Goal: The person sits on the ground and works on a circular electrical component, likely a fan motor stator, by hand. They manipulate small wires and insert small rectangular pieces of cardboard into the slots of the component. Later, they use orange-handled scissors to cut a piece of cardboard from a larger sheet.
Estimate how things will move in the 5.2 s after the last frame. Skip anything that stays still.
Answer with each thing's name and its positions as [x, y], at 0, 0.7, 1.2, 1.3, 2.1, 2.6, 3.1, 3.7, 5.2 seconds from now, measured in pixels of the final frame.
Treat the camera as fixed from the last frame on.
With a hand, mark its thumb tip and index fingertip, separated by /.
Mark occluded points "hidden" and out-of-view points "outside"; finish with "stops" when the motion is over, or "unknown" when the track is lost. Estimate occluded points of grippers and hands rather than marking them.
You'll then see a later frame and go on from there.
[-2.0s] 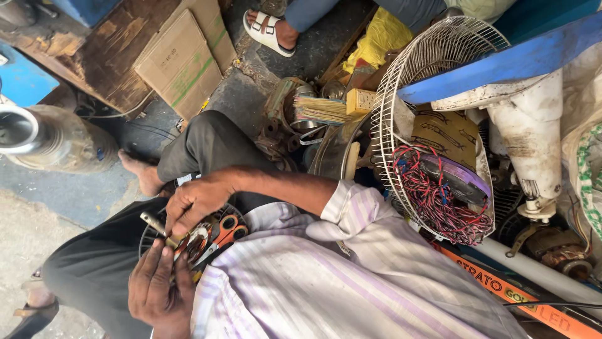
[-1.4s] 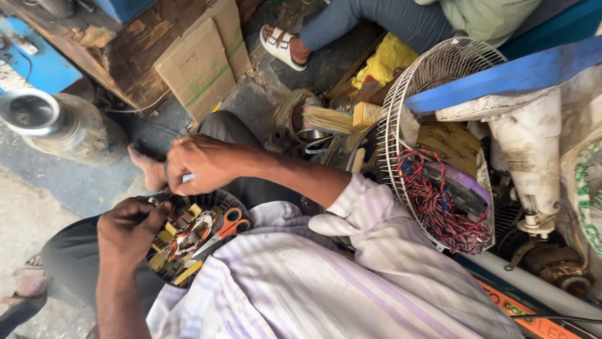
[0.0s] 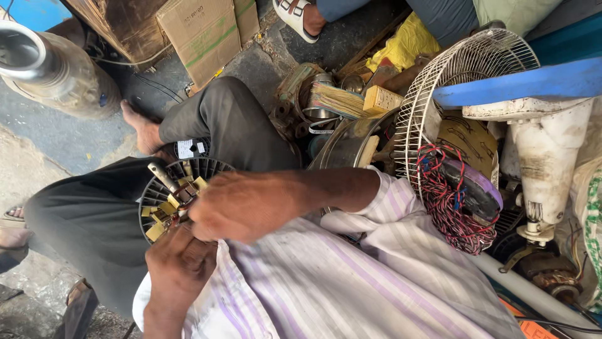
fan motor stator with metal shaft: [183, 202] [190, 196] [187, 197] [183, 201] [175, 209] [185, 200] [191, 195] [191, 195] [195, 165]
left hand: [207, 236]/[205, 239] [182, 174]/[166, 184] [206, 223]/[197, 226] [188, 214]/[177, 222] [163, 176]/[152, 188] [210, 223]/[203, 217] [182, 160]/[170, 165] [168, 210]/[168, 209] [202, 191]/[194, 193]
right hand: [222, 230]/[235, 224] [204, 142]/[205, 137] [184, 179]/[187, 172] [180, 167]/[179, 159] [174, 152]/[174, 143] [221, 204]/[208, 202] [196, 95]/[208, 90] [244, 243]/[256, 234] [188, 134]/[187, 126]

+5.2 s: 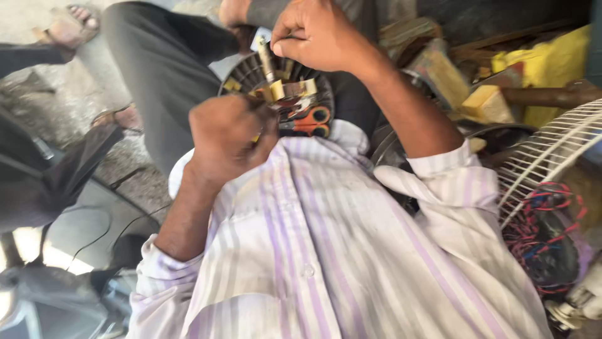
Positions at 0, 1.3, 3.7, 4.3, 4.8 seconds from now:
fan motor stator with metal shaft: [279, 94] [274, 113] [255, 123] [255, 123] [250, 129]
left hand: [273, 125]/[268, 123] [263, 139]/[255, 141] [273, 143]/[266, 138] [249, 107]/[248, 104] [264, 91]/[258, 83]
right hand: [280, 56]/[280, 47] [267, 92]/[277, 88] [267, 71]/[284, 70] [281, 164]/[284, 160] [286, 114]/[293, 105]

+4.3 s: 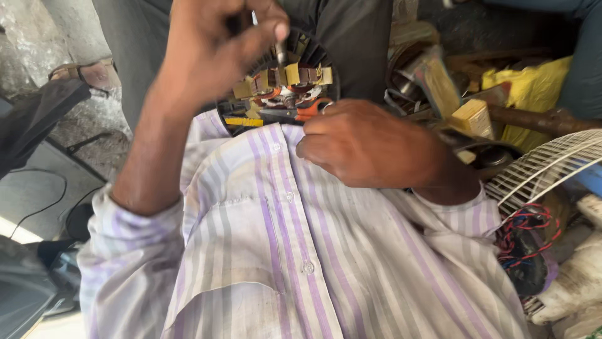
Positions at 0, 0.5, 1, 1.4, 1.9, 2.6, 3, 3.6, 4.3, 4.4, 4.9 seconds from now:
fan motor stator with metal shaft: [285, 83] [277, 87] [297, 84] [297, 84] [263, 83] [270, 84] [292, 81] [276, 85] [287, 83] [282, 80] [281, 73]
left hand: [282, 61]/[281, 57] [304, 46]/[299, 34] [294, 61]/[280, 56] [281, 102]/[279, 97] [290, 53]/[278, 40] [293, 57]/[292, 42] [275, 82]/[264, 78] [280, 115]/[277, 114] [282, 103]/[257, 41] [280, 100]/[257, 41] [271, 103]/[278, 79]
right hand: [310, 137]/[313, 132] [321, 79]/[331, 71] [309, 13]/[308, 5] [307, 130]/[313, 119] [312, 96]/[322, 89] [310, 96]/[319, 90] [291, 31]/[291, 23] [290, 66]/[292, 57] [337, 16]/[323, 23] [329, 47]/[308, 38] [289, 105]/[274, 55]

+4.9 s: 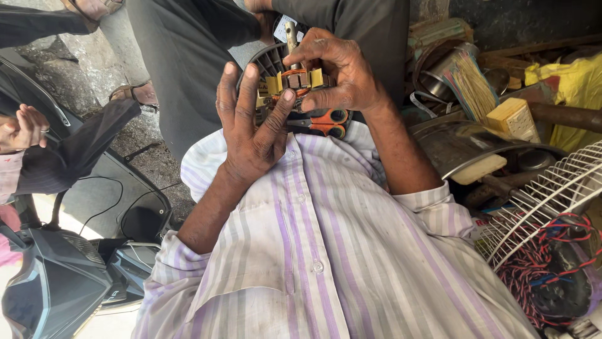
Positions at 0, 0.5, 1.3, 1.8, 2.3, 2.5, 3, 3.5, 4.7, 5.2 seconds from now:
fan motor stator with metal shaft: [296, 82] [297, 82] [293, 97] [293, 86] [291, 92] [300, 78] [301, 94] [285, 87] stops
left hand: [289, 111]/[293, 88] [295, 99]/[305, 85] [281, 106]/[254, 50] [287, 109]/[286, 100] [288, 104]/[290, 96] [289, 106]/[290, 88] [299, 104]/[295, 98] [275, 112]/[277, 92] [190, 83]/[180, 70] [212, 107]/[210, 98]
right hand: [305, 113]/[291, 65] [312, 109]/[299, 69] [309, 111]/[295, 75] [311, 95]/[296, 75] [296, 104]/[288, 76] [280, 113]/[280, 76] [287, 113]/[282, 68] [315, 75]/[309, 64] [367, 35]/[370, 16] [359, 49]/[362, 35]

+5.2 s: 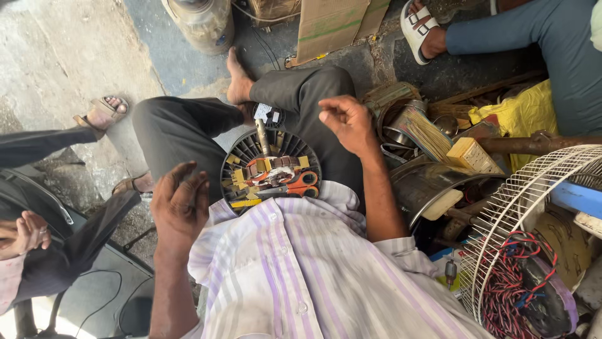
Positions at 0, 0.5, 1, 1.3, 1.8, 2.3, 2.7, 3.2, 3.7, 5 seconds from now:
orange-handled scissors: [294, 187] [294, 187] [292, 167] [304, 161] [325, 162] [304, 171] [288, 178] [268, 187] [255, 169] [203, 173]
yellow printed insulation card sheet: [563, 243] [563, 243] [563, 243] [563, 243] [563, 243] [529, 212] [413, 198] [146, 167] [170, 134] [158, 131]
left hand: [204, 180]/[201, 173] [224, 195]/[218, 188] [245, 189]/[239, 181] [243, 186]/[243, 180] [379, 226]/[391, 217] [502, 198]/[510, 195] [565, 212]/[572, 206] [123, 182]/[107, 162] [148, 153]/[91, 127] [157, 147]/[130, 129]
right hand: [322, 114]/[322, 103] [325, 124]/[326, 116] [311, 178]/[309, 153] [305, 171]/[306, 152] [320, 171]/[325, 153] [340, 185]/[341, 169] [314, 192]/[308, 179] [294, 176]/[280, 165] [297, 181]/[285, 142] [259, 191]/[229, 152]

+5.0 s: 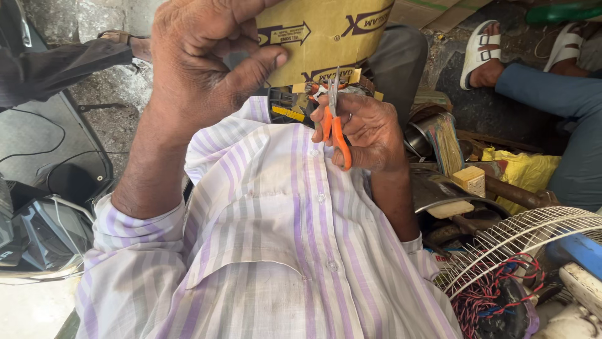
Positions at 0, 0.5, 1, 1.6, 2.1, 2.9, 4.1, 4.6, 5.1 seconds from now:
orange-handled scissors: [333, 121] [337, 118] [362, 110] [435, 88] [322, 115] [326, 103] stops
yellow printed insulation card sheet: [320, 36] [314, 35] [334, 37] [330, 26] [345, 20] [340, 26] [336, 27] [346, 28] [351, 21]
left hand: [278, 51]/[271, 7] [267, 48]/[252, 21] [297, 89]/[282, 31] [259, 25]/outside [274, 26]/outside [291, 48]/[265, 6] [293, 47]/[270, 3] [294, 58]/[274, 15] [294, 64]/[276, 19]
right hand: [339, 165]/[327, 104] [339, 156]/[334, 96] [364, 161]/[368, 94] [392, 143]/[417, 84] [320, 158]/[320, 100] [328, 143]/[322, 83] [320, 136]/[329, 83] [322, 134]/[327, 81] [319, 129]/[322, 85]

